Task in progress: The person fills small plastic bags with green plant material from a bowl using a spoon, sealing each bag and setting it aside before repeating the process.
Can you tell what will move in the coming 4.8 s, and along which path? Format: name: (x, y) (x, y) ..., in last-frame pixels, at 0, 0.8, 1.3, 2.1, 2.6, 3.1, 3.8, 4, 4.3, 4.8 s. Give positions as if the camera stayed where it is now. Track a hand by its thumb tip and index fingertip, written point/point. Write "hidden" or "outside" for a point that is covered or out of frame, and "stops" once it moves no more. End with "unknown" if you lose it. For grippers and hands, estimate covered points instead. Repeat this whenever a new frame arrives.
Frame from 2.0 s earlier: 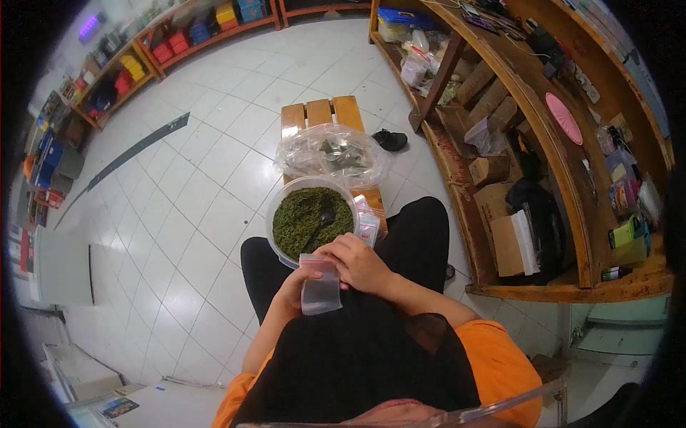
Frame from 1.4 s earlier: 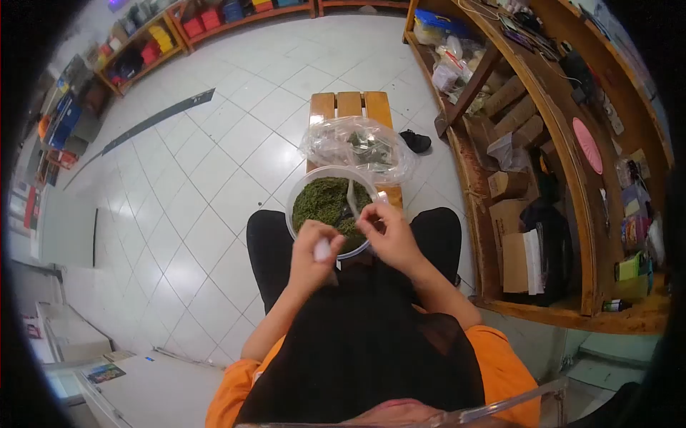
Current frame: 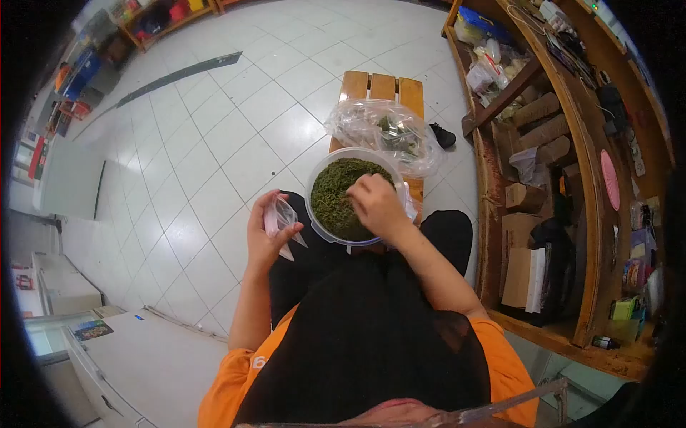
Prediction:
black spoon: hidden (375, 171) (396, 172) (388, 178) (368, 188) (358, 204) (373, 176) (370, 181) (367, 190) (361, 205)
stack of empty zip bags: (273, 223) (295, 228) (305, 223) (331, 201) (316, 202) (318, 214) (298, 196) (322, 227) (312, 203) (325, 222)
small clear zip bag: (285, 215) (304, 222) (316, 215) (345, 191) (338, 190) (337, 209) (384, 147) hidden hidden hidden
small clear zip bag: hidden hidden hidden hidden hidden hidden hidden hidden (329, 199) (346, 184)
left hand: (302, 228)/(279, 194) (322, 238)/(299, 200) (331, 232)/(310, 194) (357, 202)/(337, 170) (333, 189)/(325, 177) (323, 202)/(326, 196) (316, 192)/(307, 167) (330, 199)/(339, 185) (328, 204)/(323, 178) (339, 207)/(335, 203)
right hand: (352, 200)/(352, 193) (379, 165)/(387, 156) (407, 164)/(418, 160) (400, 182)/(409, 171) (355, 187)/(360, 180) (343, 201)/(343, 194) (360, 163)/(357, 167) (336, 203)/(336, 193) (347, 201)/(345, 193) (346, 213)/(351, 206)

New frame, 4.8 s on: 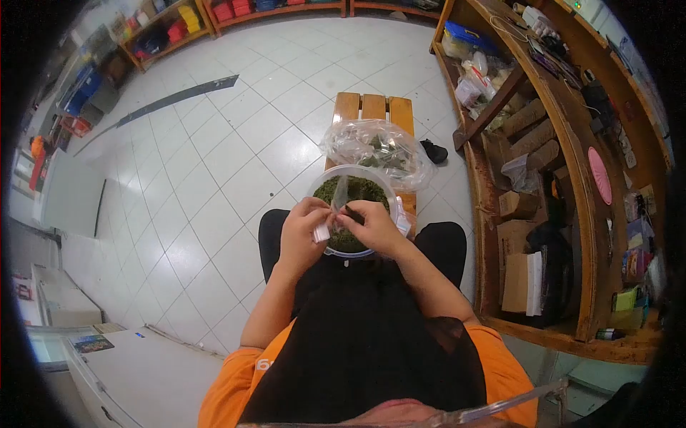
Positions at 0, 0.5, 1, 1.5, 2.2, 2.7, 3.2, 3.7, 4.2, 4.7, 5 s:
black spoon: (355, 216) (363, 198) (371, 181) (369, 193) (371, 188) (359, 210) (368, 197) (376, 187) (370, 199) (363, 213) (369, 208)
stack of empty zip bags: (322, 232) (328, 235) (282, 214) (280, 217) (337, 210) (325, 212) (319, 226) (299, 206) (313, 222) (330, 226) (324, 223)
small clear zip bag: (340, 197) (324, 206) (293, 206) (291, 210) (346, 203) (336, 202) (335, 219) (367, 162) hidden hidden hidden
small clear zip bag: hidden hidden hidden hidden hidden hidden hidden hidden (330, 213) (354, 192) (335, 197)
left hand: (334, 218)/(331, 215) (335, 230)/(331, 222) (311, 216)/(285, 185) (310, 221)/(282, 188) (355, 216)/(342, 185) (340, 204)/(322, 184) (327, 212)/(327, 208) (320, 203)/(305, 177) (332, 221)/(337, 204) (341, 216)/(338, 212) (326, 215)/(318, 217)
right hand: (341, 224)/(345, 218) (338, 223)/(333, 207) (368, 179)/(366, 177) (365, 186)/(363, 189) (381, 178)/(378, 176) (344, 207)/(340, 199) (337, 215)/(337, 208) (368, 165)/(362, 169) (347, 211)/(347, 204) (347, 218)/(351, 214) (351, 212)/(352, 204)

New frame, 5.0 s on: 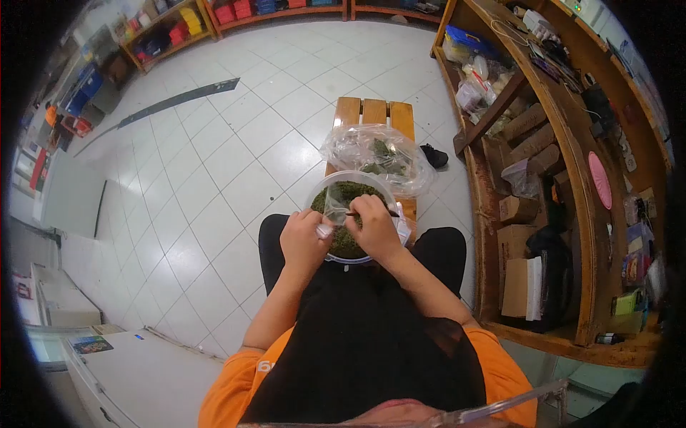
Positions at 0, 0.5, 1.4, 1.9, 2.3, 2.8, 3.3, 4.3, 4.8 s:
black spoon: (370, 215) (352, 218) (381, 196) (368, 198) (361, 216) (357, 212) (354, 209) (371, 214) (356, 217)
stack of empty zip bags: (325, 230) (326, 229) (296, 221) (336, 214) (324, 218) (321, 228) (307, 222) (333, 237) (322, 233)
small clear zip bag: (336, 204) (334, 218) (308, 212) (348, 204) (336, 208) (335, 223) (329, 212) hidden hidden
small clear zip bag: hidden hidden hidden hidden hidden hidden hidden (352, 196) (334, 206)
left hand: (326, 221)/(319, 224) (330, 229)/(331, 200) (319, 225)/(301, 195) (352, 220)/(341, 191) (342, 215)/(322, 195) (329, 217)/(325, 214) (323, 216)/(319, 207) (346, 225)/(339, 217) (325, 226)/(321, 225)
right hand: (351, 219)/(352, 211) (343, 220)/(341, 210) (391, 184)/(384, 189) (372, 204)/(368, 201) (348, 214)/(346, 205) (342, 215)/(339, 208) (336, 207)/(341, 208) (348, 223)/(351, 219) (349, 219)/(354, 213)

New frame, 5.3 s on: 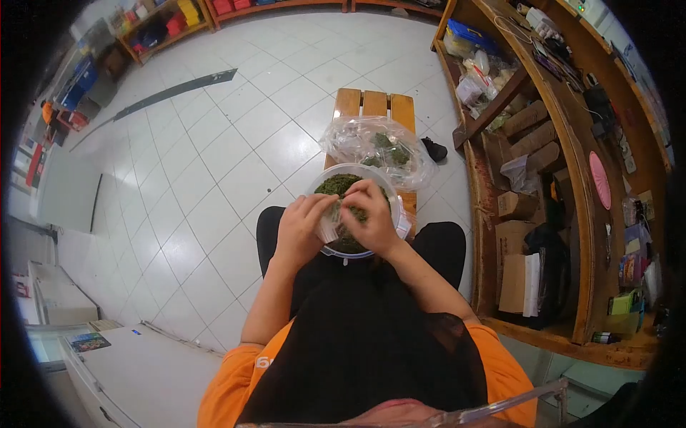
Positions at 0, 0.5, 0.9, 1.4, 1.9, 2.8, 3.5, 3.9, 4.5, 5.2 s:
black spoon: (357, 213) (371, 195) (383, 189) (377, 200) (366, 208) (350, 211) (365, 208) (373, 205) (360, 219) (373, 200)
stack of empty zip bags: (327, 228) (289, 217) (306, 217) (344, 214) (321, 215) (316, 222) (332, 236) (315, 225) (327, 229) (303, 214)
small clear zip bag: (336, 215) (302, 207) (318, 208) (354, 204) (335, 200) (332, 216) hidden hidden hidden hidden
small clear zip bag: hidden hidden hidden hidden hidden hidden hidden (342, 192) (338, 202) (318, 204)
left hand: (334, 228)/(336, 193) (316, 218)/(289, 183) (331, 224)/(310, 188) (365, 218)/(347, 187) (340, 207)/(324, 188) (319, 217)/(321, 206) (342, 217)/(349, 199) (331, 208)/(316, 194) (333, 216)/(327, 221) (323, 214)/(310, 190)
right hand: (344, 213)/(343, 204) (365, 191)/(365, 191) (391, 178)/(384, 182) (373, 202)/(372, 199) (357, 207)/(349, 194) (336, 211)/(336, 206) (344, 217)/(338, 206) (358, 210)/(359, 204) (355, 217)/(352, 205) (370, 199)/(373, 198)

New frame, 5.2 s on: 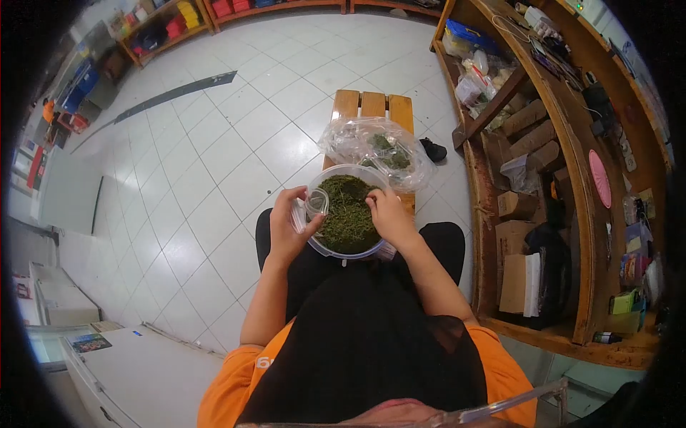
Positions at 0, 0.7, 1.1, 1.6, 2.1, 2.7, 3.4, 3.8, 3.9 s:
black spoon: (370, 200) (390, 189) (388, 193) (363, 208) (349, 217) (362, 200) (374, 182) (366, 202) (363, 210)
stack of empty zip bags: (300, 215) (315, 220) (335, 215) (317, 221) (315, 235) (312, 232) (318, 218) (323, 241) (309, 215)
small clear zip bag: (315, 204) (325, 211) (344, 203) (337, 209) (332, 225) (331, 224) (367, 146) hidden hidden
left hand: (320, 215)/(306, 190) (324, 221)/(320, 192) (349, 218)/(339, 189) (335, 207)/(326, 202) (325, 218)/(324, 216) (321, 215)/(321, 212) (338, 221)/(323, 189) (337, 219)/(346, 207) (331, 215)/(329, 199)
right hand: (367, 200)/(370, 198) (402, 178)/(395, 181) (387, 196)/(387, 192) (349, 206)/(349, 199) (335, 217)/(338, 212) (328, 214)/(336, 211) (364, 170)/(359, 173) (346, 217)/(346, 210) (350, 211)/(352, 204)

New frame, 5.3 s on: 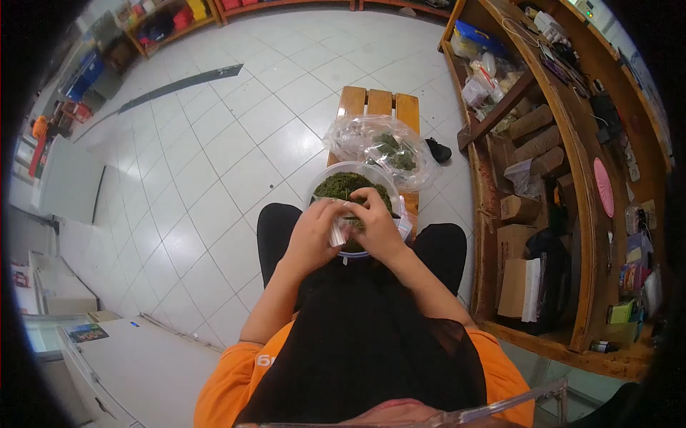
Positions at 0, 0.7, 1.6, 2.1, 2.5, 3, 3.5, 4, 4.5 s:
black spoon: hidden (382, 196) (378, 191) (369, 196) (393, 187) (361, 222) (372, 220) (365, 228) hidden
stack of empty zip bags: (337, 234) (284, 218) (341, 215) (302, 211) (326, 218) (323, 216) (313, 238) (327, 242) (309, 234)
small clear zip bag: (336, 209) (296, 213) (351, 208) (313, 204) (335, 210) (335, 209) (344, 227) (346, 238) (343, 231)
left hand: (345, 232)/(348, 206) (314, 224)/(292, 190) (355, 220)/(348, 189) (327, 216)/(308, 185) (333, 225)/(330, 191) (343, 216)/(322, 193) (332, 225)/(328, 225) (343, 232)/(338, 232) (327, 230)/(327, 225)
right hand: (349, 226)/(343, 206) (381, 196)/(383, 192) (389, 182)/(388, 175) (371, 187)/(368, 187) (409, 174)/(401, 176) (349, 215)/(344, 206) (352, 224)/(350, 208) (348, 232)/(352, 224) (341, 229)/(349, 228)

